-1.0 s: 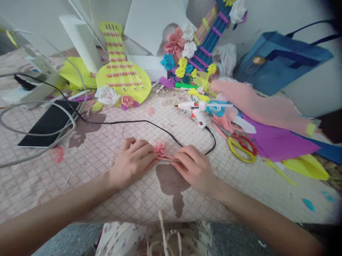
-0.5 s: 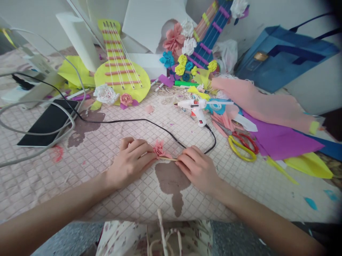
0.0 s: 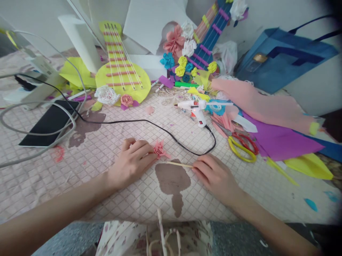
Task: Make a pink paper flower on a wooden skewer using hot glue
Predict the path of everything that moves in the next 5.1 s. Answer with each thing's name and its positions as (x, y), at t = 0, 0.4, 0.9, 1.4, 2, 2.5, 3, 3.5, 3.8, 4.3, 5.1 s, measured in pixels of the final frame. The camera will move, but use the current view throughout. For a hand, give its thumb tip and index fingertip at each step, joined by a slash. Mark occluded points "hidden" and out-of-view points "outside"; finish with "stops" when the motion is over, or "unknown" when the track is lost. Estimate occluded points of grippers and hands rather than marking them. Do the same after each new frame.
wooden skewer: (187, 166) (202, 161) (201, 159) (201, 158) (200, 157) (186, 168) (181, 163) (178, 163) (177, 164) (175, 165) (173, 166)
right hand: (195, 169)/(193, 170) (212, 169)/(208, 166) (211, 166)/(207, 165) (210, 166)/(207, 164) (209, 164)/(205, 162) (197, 174)/(192, 173) (190, 168)/(187, 168) (188, 167)/(185, 167) (186, 168)/(183, 167) (183, 168)/(181, 169) (182, 167)/(180, 169)

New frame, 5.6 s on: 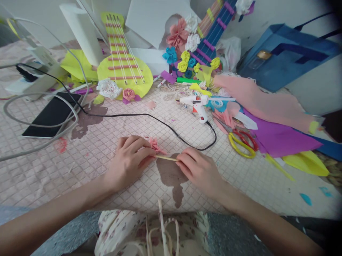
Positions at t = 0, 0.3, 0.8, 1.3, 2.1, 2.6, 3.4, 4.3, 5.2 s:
wooden skewer: (174, 160) (173, 160) (182, 164) (179, 164) (190, 164) (197, 164) stops
right hand: (180, 162)/(179, 164) (179, 163)/(177, 164) (168, 163)/(167, 163) (168, 162)/(166, 165) (159, 160)/(157, 162) (159, 161)/(156, 161) (160, 161)/(157, 161) (162, 161)/(161, 162) (163, 161)/(163, 165)

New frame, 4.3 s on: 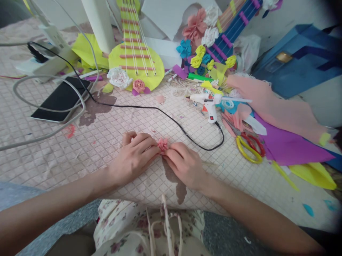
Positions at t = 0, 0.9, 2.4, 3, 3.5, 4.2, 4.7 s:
white hot glue gun: (209, 102) (209, 102) (209, 102) (221, 107) (205, 165) (228, 133) (227, 130)
right hand: (168, 156)/(166, 158) (169, 157)/(169, 161) (226, 126)/(226, 122) (213, 124)/(213, 128) (205, 175)/(210, 176) (222, 146)/(225, 150) (222, 142)/(223, 149)

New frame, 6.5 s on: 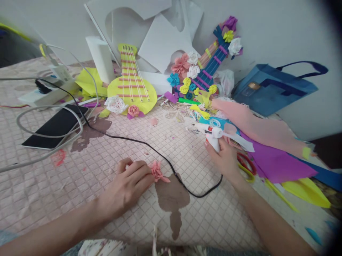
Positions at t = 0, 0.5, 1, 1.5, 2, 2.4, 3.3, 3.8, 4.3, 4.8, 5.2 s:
white hot glue gun: (209, 132) (206, 134) (189, 149) (212, 136) (219, 136) (201, 165) (211, 165) (192, 190) (186, 188) stops
right hand: (207, 143)/(209, 142) (206, 142)/(209, 153) (201, 158)/(198, 151) (210, 148)/(214, 153) (216, 149)/(215, 153) (205, 170)/(203, 164) (210, 182)/(209, 181) (195, 203)/(196, 204) (192, 202)/(192, 202) stops

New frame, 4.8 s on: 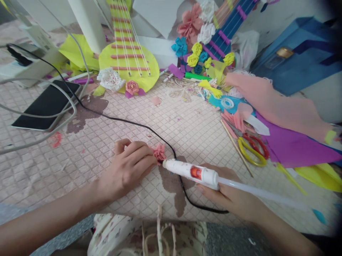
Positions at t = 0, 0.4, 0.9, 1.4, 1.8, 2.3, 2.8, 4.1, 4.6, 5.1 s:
small pink paper flower: (160, 152) (159, 152) (159, 154) (159, 156) (159, 158) (160, 158) (162, 159) (164, 159) (178, 134) (178, 134)
white hot glue gun: (191, 172) (193, 173) (200, 174) (208, 171) (212, 170) (216, 168) (223, 140) (214, 122) (224, 119) (225, 119)
left hand: (154, 163)/(157, 162) (155, 162)/(157, 162) (155, 163)/(156, 162) (156, 161)/(158, 157) (158, 163)/(164, 153) (162, 160)/(165, 155) (161, 161)/(164, 161) (162, 170)/(165, 151) (188, 122)/(182, 119) (196, 117)/(189, 120)
right hand: (198, 185)/(197, 185) (199, 184)/(198, 185) (204, 189)/(204, 189) (209, 187)/(207, 184) (212, 186)/(207, 185) (214, 183)/(208, 176) (222, 156)/(223, 163) (213, 136)/(211, 142) (223, 135)/(215, 142) (224, 136)/(221, 147)

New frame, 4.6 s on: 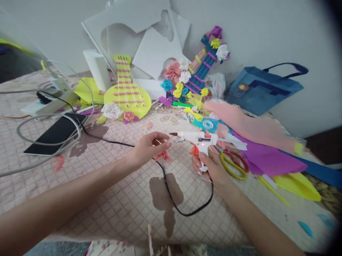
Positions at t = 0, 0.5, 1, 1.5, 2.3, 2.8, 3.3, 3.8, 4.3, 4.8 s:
small pink paper flower: (163, 154) (163, 154) (163, 154) (163, 154) (163, 154) (161, 153) (159, 150) (154, 146) (148, 132) (137, 115)
white hot glue gun: (199, 140) (200, 140) (211, 136) (216, 136) (214, 136) (211, 138) (198, 139) stops
left hand: (172, 143)/(169, 140) (176, 140)/(173, 142) (165, 136)/(162, 139) (169, 118)/(171, 121) (160, 152)/(159, 146) (154, 150)/(163, 149) (153, 145)/(156, 144) (149, 140)/(153, 140) (140, 130)/(143, 129) (124, 115)/(125, 110)
right hand: (199, 153)/(196, 158) (199, 154)/(201, 163) (210, 149)/(209, 160) (214, 147)/(211, 159) (212, 146)/(210, 159) (209, 147)/(209, 158) (194, 148)/(194, 141) (197, 150)/(200, 140) (199, 150)/(200, 144) (197, 150)/(198, 142)

